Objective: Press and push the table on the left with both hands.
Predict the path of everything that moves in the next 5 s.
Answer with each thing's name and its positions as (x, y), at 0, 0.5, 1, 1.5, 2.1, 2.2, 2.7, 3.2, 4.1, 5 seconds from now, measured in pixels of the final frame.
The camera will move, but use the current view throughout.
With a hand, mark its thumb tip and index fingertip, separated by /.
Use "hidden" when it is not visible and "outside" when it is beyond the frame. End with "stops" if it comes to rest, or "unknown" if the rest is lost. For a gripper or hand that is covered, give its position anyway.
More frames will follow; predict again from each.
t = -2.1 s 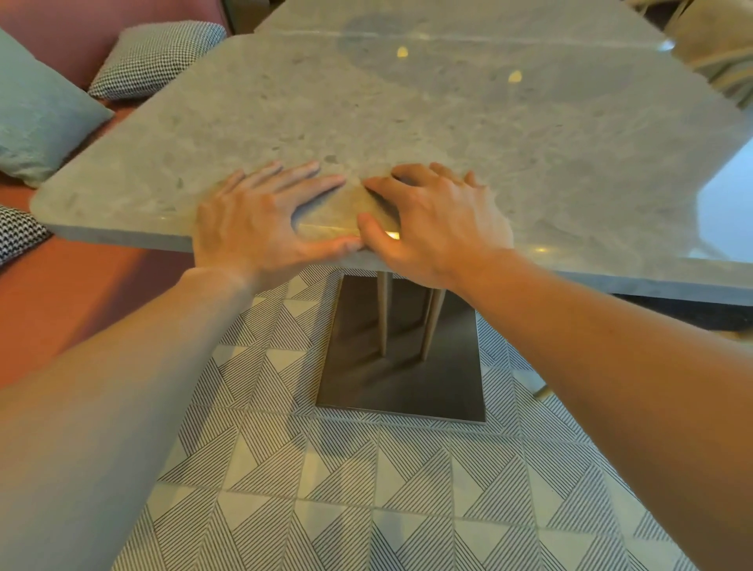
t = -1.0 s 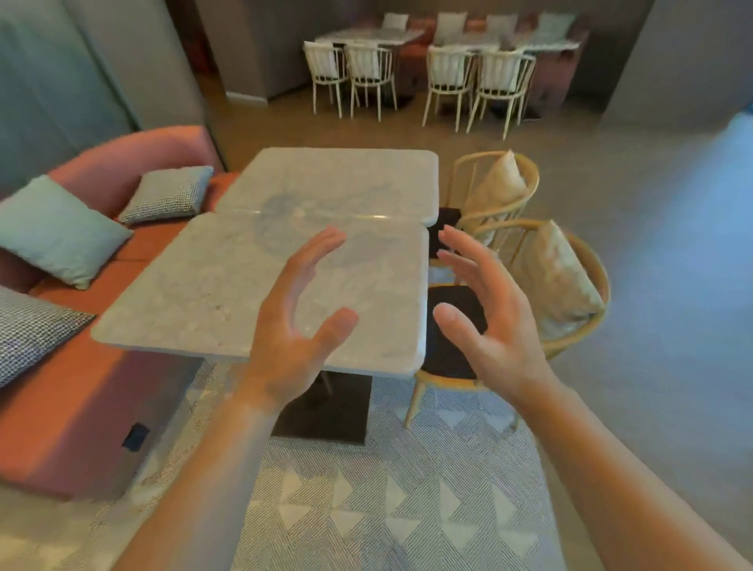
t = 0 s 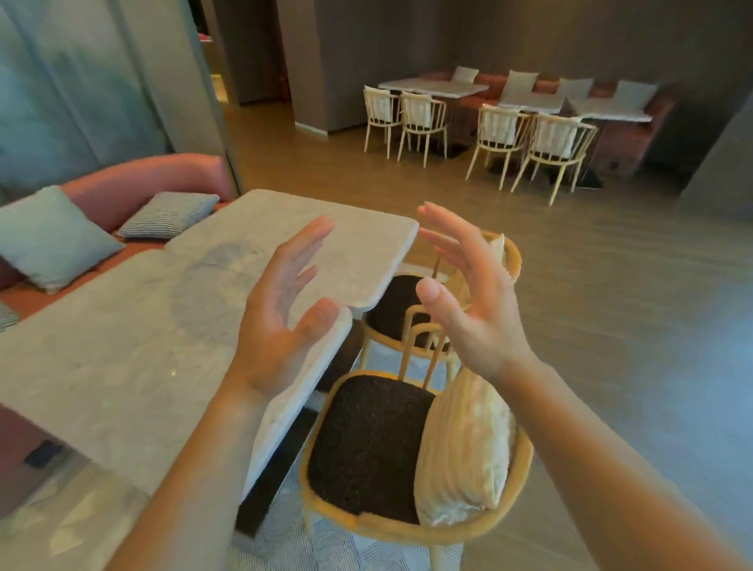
gray marble table: (167, 353) (167, 353) (167, 353) (167, 353) (177, 355) (172, 350) (176, 353) (181, 359) (196, 346) (196, 346)
left hand: (345, 294)/(336, 213) (368, 257)/(322, 214) (347, 251)/(309, 253) (313, 340)/(309, 344) (261, 413)/(261, 405) (262, 412)/(259, 407) (268, 408)/(261, 410) (276, 414)/(269, 419) (434, 238)/(375, 232) (747, 130)/(705, 107)
right hand: (422, 270)/(422, 207) (404, 235)/(365, 202) (363, 235)/(337, 229) (324, 323)/(312, 318) (322, 327)/(318, 330) (322, 328)/(317, 330) (324, 329)/(321, 333) (332, 332)/(332, 334) (435, 213)/(384, 220) outside/(705, 116)

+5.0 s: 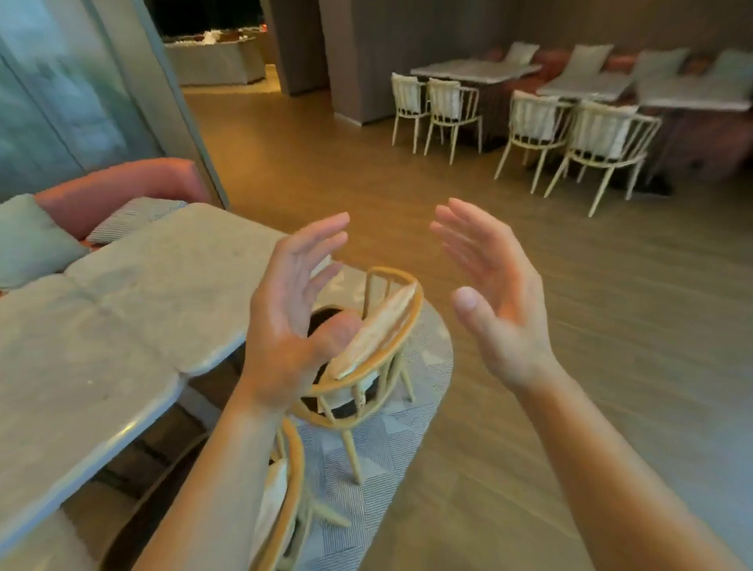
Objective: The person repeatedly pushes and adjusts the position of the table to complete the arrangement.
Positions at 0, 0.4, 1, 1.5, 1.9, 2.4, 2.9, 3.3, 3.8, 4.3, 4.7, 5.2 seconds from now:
left hand: (362, 296)/(344, 214) (676, 190)/(636, 138) (701, 49)/(689, 30) outside outside outside outside outside outside outside outside outside
right hand: (446, 271)/(448, 205) outside/(728, 163) outside outside outside outside outside outside outside outside outside outside

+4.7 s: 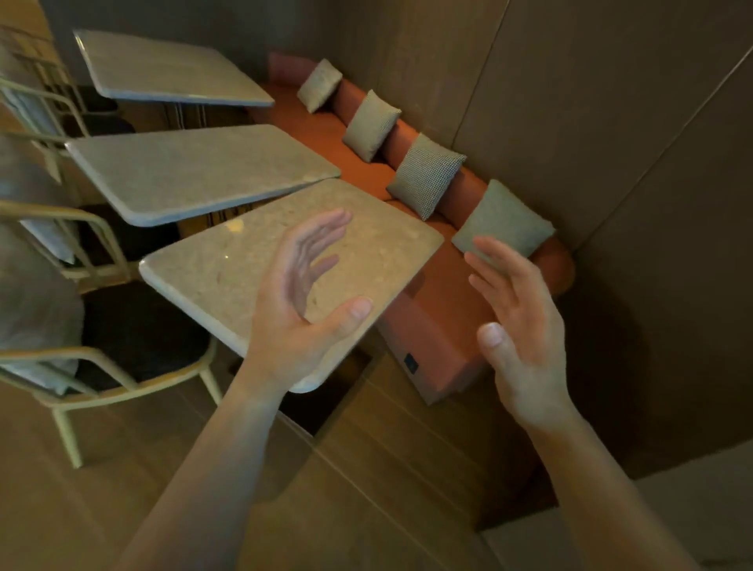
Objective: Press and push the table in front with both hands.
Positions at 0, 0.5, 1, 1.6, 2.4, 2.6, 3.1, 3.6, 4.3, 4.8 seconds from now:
gray marble table: (308, 261) (308, 261) (308, 261) (308, 261) (323, 261) (316, 258) (305, 251) (304, 250) (293, 251) (296, 251)
left hand: (376, 286)/(344, 215) (467, 255)/(422, 215) (411, 312)/(374, 285) (369, 336)/(329, 316) (360, 336)/(318, 312) (350, 331)/(308, 306) (331, 323)/(288, 296) (325, 321)/(282, 293) (386, 285)/(367, 267) (404, 270)/(384, 248)
right hand: (478, 311)/(473, 242) (516, 255)/(490, 212) (435, 285)/(413, 255) (364, 335)/(348, 308) (360, 332)/(337, 302) (349, 327)/(327, 296) (324, 321)/(307, 290) (319, 319)/(303, 288) (388, 277)/(375, 256) (394, 262)/(384, 247)

